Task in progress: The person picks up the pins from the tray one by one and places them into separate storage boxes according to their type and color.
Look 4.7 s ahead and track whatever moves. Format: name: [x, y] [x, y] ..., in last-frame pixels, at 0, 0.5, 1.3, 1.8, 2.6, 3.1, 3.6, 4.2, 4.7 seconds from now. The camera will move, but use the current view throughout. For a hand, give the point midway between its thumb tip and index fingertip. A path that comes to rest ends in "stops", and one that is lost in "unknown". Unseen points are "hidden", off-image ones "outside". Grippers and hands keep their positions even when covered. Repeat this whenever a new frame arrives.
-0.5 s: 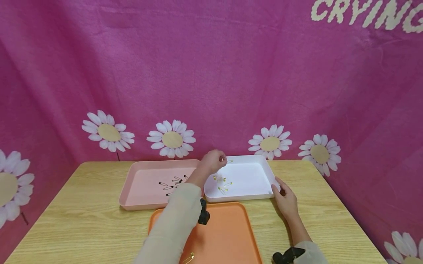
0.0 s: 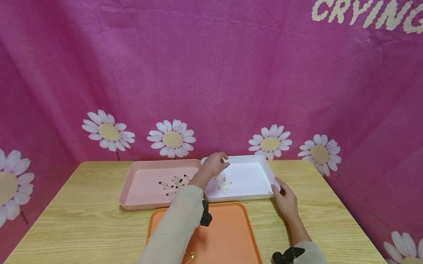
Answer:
gold safety pin: [189, 250] [189, 250] [189, 250] [189, 250] [189, 250] [189, 249] [190, 246] [201, 182] [210, 167]
left hand: [230, 161] [223, 164] [212, 181] [201, 204] [189, 240] [186, 242] [186, 239] [198, 184] [207, 170]

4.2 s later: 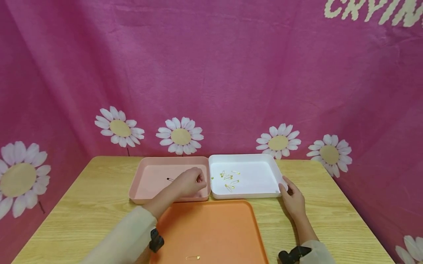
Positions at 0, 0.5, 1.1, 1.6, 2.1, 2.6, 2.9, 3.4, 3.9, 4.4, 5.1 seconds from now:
gold safety pin: [208, 179] [217, 165] [217, 163] [217, 163] [214, 178] stops
left hand: [206, 181] [214, 167] [215, 166] [214, 164] [214, 165] [212, 166] [209, 169] [202, 177] [192, 187] [195, 214] [199, 250]

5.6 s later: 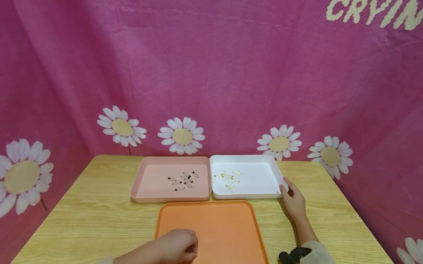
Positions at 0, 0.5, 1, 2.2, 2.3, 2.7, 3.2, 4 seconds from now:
gold safety pin: [195, 256] [201, 215] [208, 173] [216, 163] [216, 163] [217, 162] [217, 163] [218, 170]
left hand: [198, 249] [206, 212] [215, 175] [219, 162] [219, 162] [221, 162] [222, 161] [214, 157]

